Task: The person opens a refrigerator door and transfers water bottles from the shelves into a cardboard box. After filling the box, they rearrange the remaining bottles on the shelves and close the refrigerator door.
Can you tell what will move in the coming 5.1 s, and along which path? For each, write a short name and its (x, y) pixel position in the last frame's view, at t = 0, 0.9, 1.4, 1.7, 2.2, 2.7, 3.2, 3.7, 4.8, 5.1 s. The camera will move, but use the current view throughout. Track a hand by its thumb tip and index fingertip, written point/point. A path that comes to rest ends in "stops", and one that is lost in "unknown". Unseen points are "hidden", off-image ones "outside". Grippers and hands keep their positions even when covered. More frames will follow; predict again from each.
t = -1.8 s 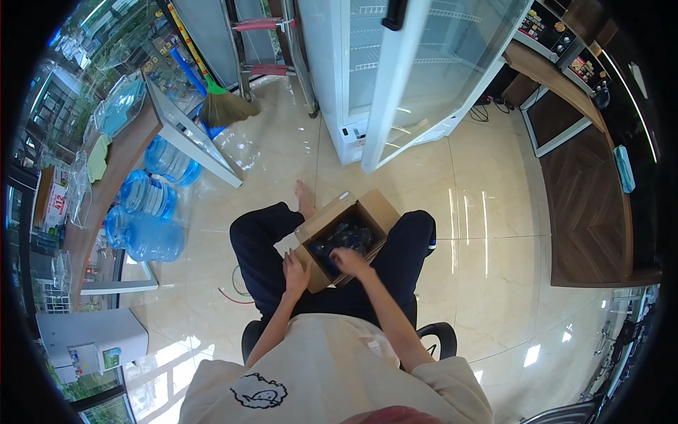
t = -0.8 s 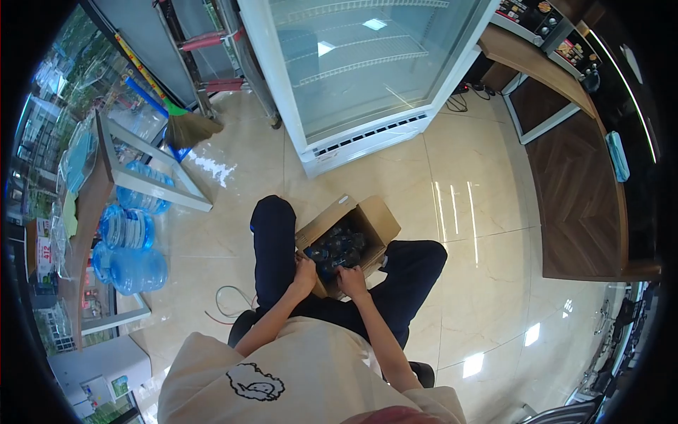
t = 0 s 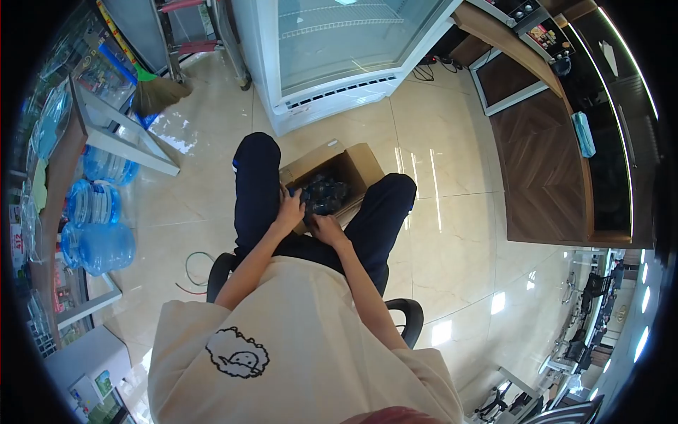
left hand: (301, 203)/(294, 188) (261, 151)/(254, 139) (285, 165)/(281, 141) (294, 166)/(290, 144) (321, 151)/(316, 145) (503, 268)/(514, 273) (503, 196)/(532, 185) (452, 136)/(497, 107) (430, 167)/(450, 138) (432, 199)/(456, 153)
right hand: (311, 224)/(312, 220) (382, 165)/(386, 164) (400, 169)/(403, 170) (401, 174)/(403, 175) (419, 175)/(421, 177) (417, 172)/(419, 175) stops

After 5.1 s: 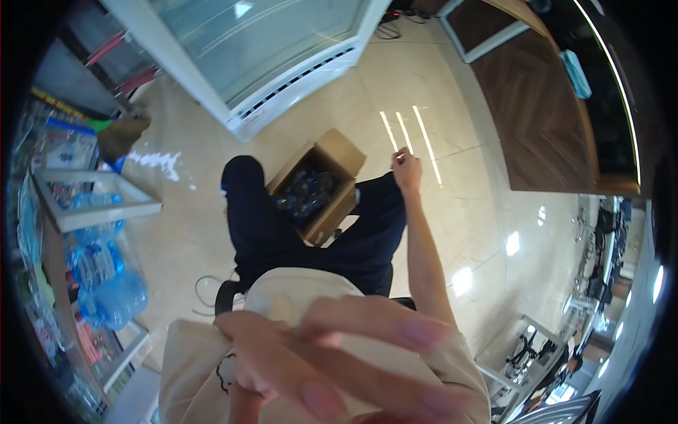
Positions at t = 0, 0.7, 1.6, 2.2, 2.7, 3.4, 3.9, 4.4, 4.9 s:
glass refrigerator door: (254, 26) (254, 26) outside outside outside outside outside (316, 0) outside
open cardboard box: (312, 189) (312, 189) (312, 189) (312, 189) (312, 189) (312, 189) (312, 189) (312, 189) (305, 201)
left hand: outside (166, 98)/(159, 92) unknown
right hand: (395, 154)/(397, 156) (393, 153)/(394, 156) (395, 155)/(396, 158) (394, 153)/(395, 155) (397, 152)/(397, 154) (389, 137)/(390, 140) (389, 135)/(391, 138) (396, 158)/(397, 160) (248, 150)/(324, 89)

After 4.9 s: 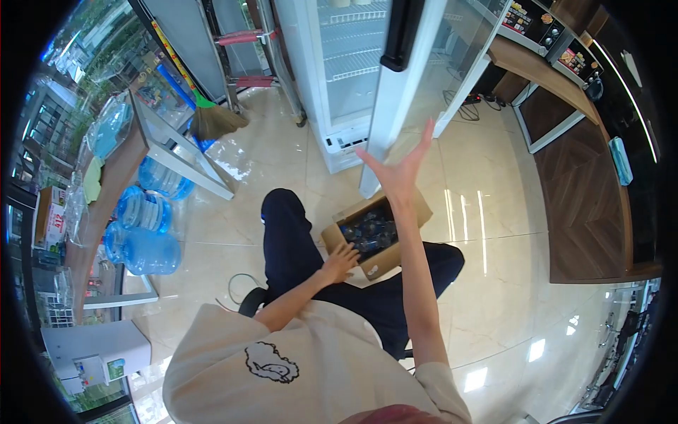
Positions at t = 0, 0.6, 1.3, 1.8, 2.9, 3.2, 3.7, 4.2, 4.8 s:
glass refrigerator door: (440, 51) (449, 68) (507, 134) (523, 150) (552, 130) (520, 141) stops
open cardboard box: (373, 233) (360, 240) (343, 243) (348, 243) (383, 211) (372, 207) stops
left hand: (355, 268)/(359, 252) (316, 258)/(329, 246) (298, 256)/(297, 239) (323, 229)/(310, 235) (366, 184)/(366, 175) (423, 197)/(409, 201) (453, 252)/(447, 236) (446, 287)/(447, 270) (451, 259)/(447, 235)
right hand: (371, 149)/(432, 126) (378, 132)/(426, 108) (464, 187)/(493, 183) (512, 205)/(532, 206) (550, 214)/(559, 216) (537, 214)/(544, 223) (447, 186)/(420, 221) (438, 228)/(436, 251) (438, 197)/(432, 225)

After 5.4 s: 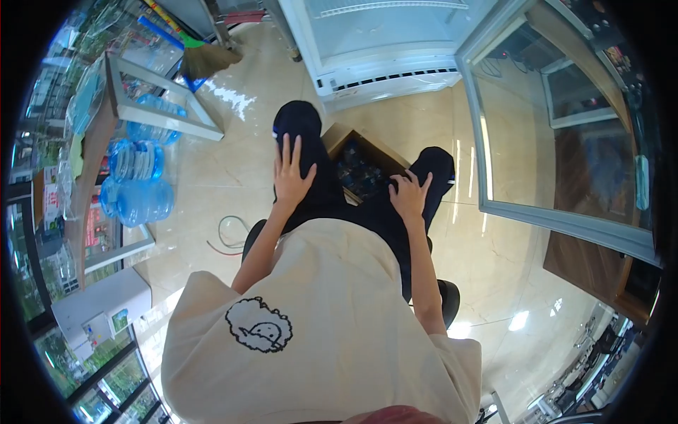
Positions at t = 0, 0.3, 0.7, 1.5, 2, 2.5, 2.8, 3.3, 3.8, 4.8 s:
small blue-capped water bottle: hidden hidden hidden hidden hidden hidden hidden (403, 160) (414, 154) outside
small blue-capped water bottle: hidden hidden hidden hidden hidden hidden hidden hidden (363, 159) outside
left hand: (315, 166)/(300, 138) (307, 175)/(289, 145) (318, 176)/(315, 144) (332, 196)/(347, 171) (327, 198)/(337, 172) (316, 145)/(285, 117) (319, 141)/(305, 119) (363, 161)/(345, 155) (374, 157)/(359, 148) outside
right hand: (393, 186)/(395, 178) (391, 185)/(391, 177) (320, 141)/(317, 144) (343, 146)/(359, 153) (360, 161)/(361, 162) (336, 179)/(354, 166) (342, 182)/(358, 167) (394, 176)/(406, 157) (408, 165)/(424, 150) outside

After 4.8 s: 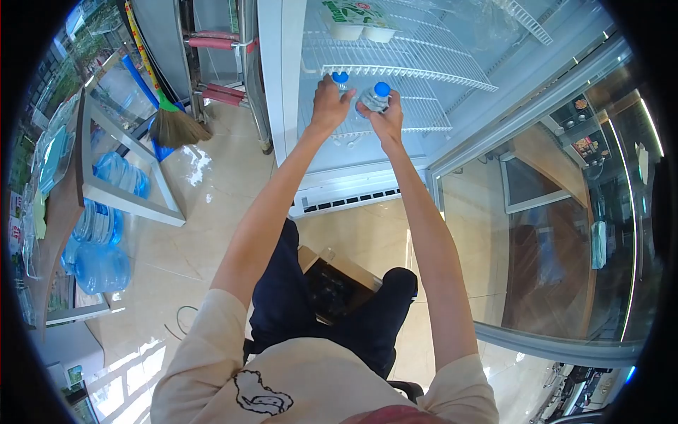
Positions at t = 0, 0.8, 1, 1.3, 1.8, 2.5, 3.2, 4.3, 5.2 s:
open cardboard box: (336, 285) (336, 285) (336, 285) (336, 285) (333, 294) (342, 273) (344, 260) stops
small blue-capped water bottle: (373, 101) (353, 75) stops
small blue-capped water bottle: (337, 92) (329, 66) stops
left hand: (356, 93)/(332, 78) (341, 81)/(316, 64) (344, 202)/(339, 183) (315, 298)/(319, 287) (305, 275)/(294, 269) (312, 258)/(305, 263) (329, 271)/(329, 268) (315, 264)/(312, 262) (339, 246)/(337, 234)
right hand: (358, 102)/(383, 91) (355, 114)/(377, 96) (366, 222)/(372, 214) (353, 307)/(356, 299) (366, 304)/(386, 294) (380, 269)/(383, 259) (346, 279)/(347, 265) (341, 270)/(336, 267) (384, 246)/(383, 251)

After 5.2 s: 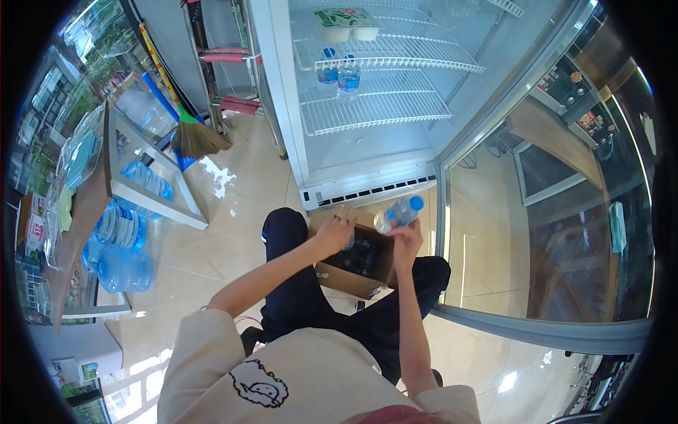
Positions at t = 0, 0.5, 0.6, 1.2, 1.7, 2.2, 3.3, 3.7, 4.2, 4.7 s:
small blue-capped water bottle: (398, 215) (401, 113) (392, 107) (350, 100) (347, 94) hidden hidden hidden (346, 94) (346, 94)
small blue-capped water bottle: (345, 228) (333, 109) (326, 97) (323, 96) (321, 92) hidden hidden hidden (321, 90) (321, 90)
small blue-capped water bottle: hidden hidden hidden hidden hidden hidden hidden (359, 264) (368, 251) (397, 121)
small blue-capped water bottle: hidden hidden hidden hidden hidden hidden hidden (336, 254) (352, 238) (329, 249)
left hand: (349, 233)/(348, 221) (338, 108)/(343, 92) (332, 97)/(341, 80) (322, 112)/(330, 77) (322, 112)/(323, 80) (338, 277)/(338, 266) (337, 255)/(332, 242) (343, 257)/(338, 255) (358, 248)/(352, 244) (339, 253)/(336, 250)
right hand: (390, 227)/(388, 231) (387, 129)/(389, 130) (379, 122)/(381, 123) (341, 111)/(345, 112) (341, 113)/(341, 107) (359, 276)/(354, 270) (346, 271)/(338, 267) (353, 266)/(352, 263) (368, 254)/(368, 248) (404, 114)/(407, 110)

